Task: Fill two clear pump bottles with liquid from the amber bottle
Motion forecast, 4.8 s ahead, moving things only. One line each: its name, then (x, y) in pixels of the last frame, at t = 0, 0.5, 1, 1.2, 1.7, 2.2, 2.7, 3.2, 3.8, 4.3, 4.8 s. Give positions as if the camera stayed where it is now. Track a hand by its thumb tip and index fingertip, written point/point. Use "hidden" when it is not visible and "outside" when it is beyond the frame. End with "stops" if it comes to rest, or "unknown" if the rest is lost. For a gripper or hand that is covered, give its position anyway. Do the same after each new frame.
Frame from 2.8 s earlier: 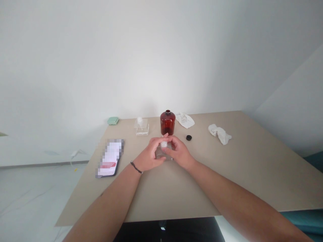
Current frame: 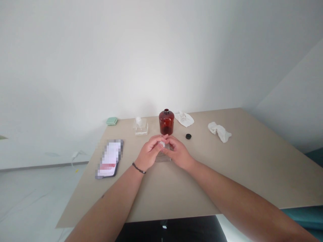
clear square pump bottle: (164, 154) (164, 154) (164, 154) (164, 154) (164, 154) (164, 154) (164, 154) (161, 151) (159, 156) (159, 152) (149, 156)
left hand: (163, 143)/(167, 142) (162, 143)/(167, 142) (162, 143)/(167, 143) (161, 142)/(166, 141) (163, 143)/(167, 142) (161, 142)/(166, 141) (163, 142)/(168, 141) (160, 150)/(150, 127) (160, 163)/(154, 129) (150, 153)/(158, 134) (141, 143)/(159, 142)
right hand: (160, 147)/(160, 144) (159, 147)/(162, 145) (159, 147)/(162, 146) (158, 148)/(158, 143) (158, 148)/(159, 143) (159, 148)/(157, 142) (158, 148)/(158, 144) (164, 146)/(167, 138) (163, 149)/(155, 157) (162, 142)/(159, 142) (152, 147)/(149, 144)

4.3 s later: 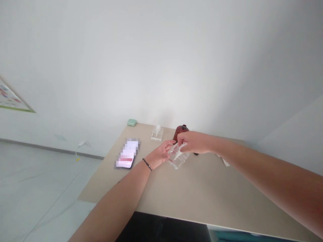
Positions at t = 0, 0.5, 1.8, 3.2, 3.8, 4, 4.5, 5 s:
clear square pump bottle: (178, 157) (174, 157) (169, 132) (168, 136) stops
left hand: (172, 155)/(177, 143) (167, 146)/(178, 149) (178, 160)/(175, 163) stops
right hand: (183, 150)/(181, 149) (178, 151)/(175, 148) (168, 127)/(168, 124) (168, 132)/(168, 128) (168, 132)/(168, 127) (167, 132)/(167, 128) (171, 131)/(165, 122) (182, 135)/(191, 122)

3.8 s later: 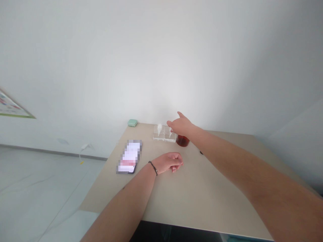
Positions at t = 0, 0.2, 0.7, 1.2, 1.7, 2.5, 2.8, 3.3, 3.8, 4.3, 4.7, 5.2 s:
large amber bottle: (183, 138) (183, 138) (183, 138) (188, 136) (195, 151) (197, 163) (198, 170) (198, 165) (192, 155) (192, 157) (194, 160) (195, 158)
crumpled white tissue: (238, 157) (238, 157) (238, 157) (238, 157) (238, 157) (226, 144) (205, 146) (198, 143) (195, 137) (191, 139) (197, 146) (201, 149)
left hand: (184, 163)/(180, 165) (184, 163)/(180, 165) (185, 163)/(180, 164) (185, 163)/(182, 163) (190, 165)/(179, 140) (189, 168)/(190, 153) (185, 165)/(195, 163) (191, 163)/(194, 157) (191, 159)/(186, 146) (191, 163)/(186, 149) (194, 170)/(190, 151) (193, 171)/(188, 148)
right hand: (171, 131)/(171, 126) (170, 131)/(170, 127) (174, 130)/(168, 121) (186, 134)/(195, 119) (190, 157)/(194, 134) (222, 145)/(223, 145) (204, 142)/(200, 140) (203, 144)/(193, 143) (195, 152)/(191, 137) (193, 149)/(186, 143) (198, 145)/(192, 148) (209, 145)/(198, 153)

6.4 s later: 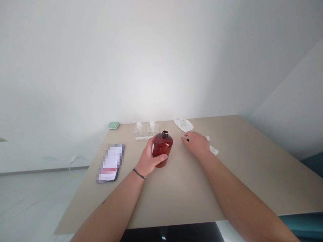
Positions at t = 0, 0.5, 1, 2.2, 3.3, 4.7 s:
large amber bottle: (161, 149) (162, 149) (164, 160) (165, 168) (173, 161) (163, 150)
black screw cap: (187, 140) (187, 138) (183, 134) (179, 149) (182, 145) (162, 130)
crumpled white tissue: (212, 147) (212, 147) (212, 147) (212, 147) (212, 147) (174, 137)
left hand: (167, 155)/(160, 137) (168, 155)/(160, 137) (164, 158)/(170, 146) (165, 161)/(173, 158) (179, 171)/(175, 148) (163, 145)/(163, 139)
right hand: (184, 137)/(186, 137) (185, 137)/(184, 139) (184, 132)/(187, 134) (178, 144)/(181, 149) (177, 140)/(189, 149) (176, 142)/(170, 135)

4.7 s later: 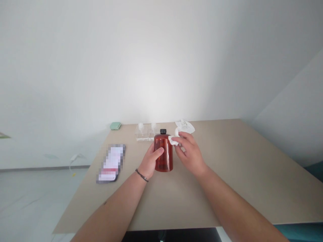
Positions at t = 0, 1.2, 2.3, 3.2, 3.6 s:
large amber bottle: (164, 152) (162, 161) (160, 171) (161, 151) (162, 150)
crumpled white tissue: (175, 140) (175, 144) (168, 145) (171, 139) (174, 143)
left hand: (164, 147)/(164, 141) (154, 153)/(170, 155) (166, 162)/(169, 159) (161, 154)/(162, 139) (157, 148)/(156, 134)
right hand: (177, 144)/(171, 138) (179, 143)/(166, 139) (166, 164)/(158, 153) (173, 152)/(172, 134) (173, 147)/(166, 135)

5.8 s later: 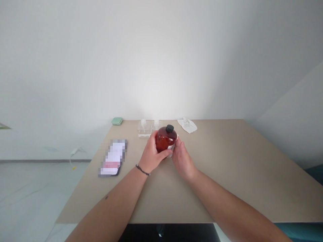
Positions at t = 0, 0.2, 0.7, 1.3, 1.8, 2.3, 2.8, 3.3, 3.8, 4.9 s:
large amber bottle: (166, 141) (166, 146) (162, 145) (161, 143) (155, 138) (156, 139) (162, 146) (165, 148) (165, 146) (176, 130)
black screw cap: (170, 128) (169, 129) (157, 129) (159, 135) (153, 131) (156, 128) (163, 131) (168, 132) (166, 130) (184, 119)
crumpled white tissue: hidden hidden hidden (163, 161) (167, 151) (190, 133) (206, 135) (207, 134) (210, 137) (210, 137)
left hand: (171, 150)/(160, 131) (169, 150)/(163, 133) (159, 151)/(159, 133) (165, 153)/(154, 131) (163, 148)/(147, 128) (162, 146)/(149, 129) (166, 151)/(157, 133) (168, 153)/(161, 135) (168, 151)/(161, 133) (166, 146)/(162, 136)
right hand: (181, 139)/(168, 130) (183, 138)/(165, 132) (178, 138)/(162, 137) (179, 139)/(162, 142) (179, 137)/(164, 138) (201, 128)/(193, 124) (209, 130)/(206, 133) (210, 133)/(207, 132) (176, 147)/(177, 132) (173, 137)/(183, 125)

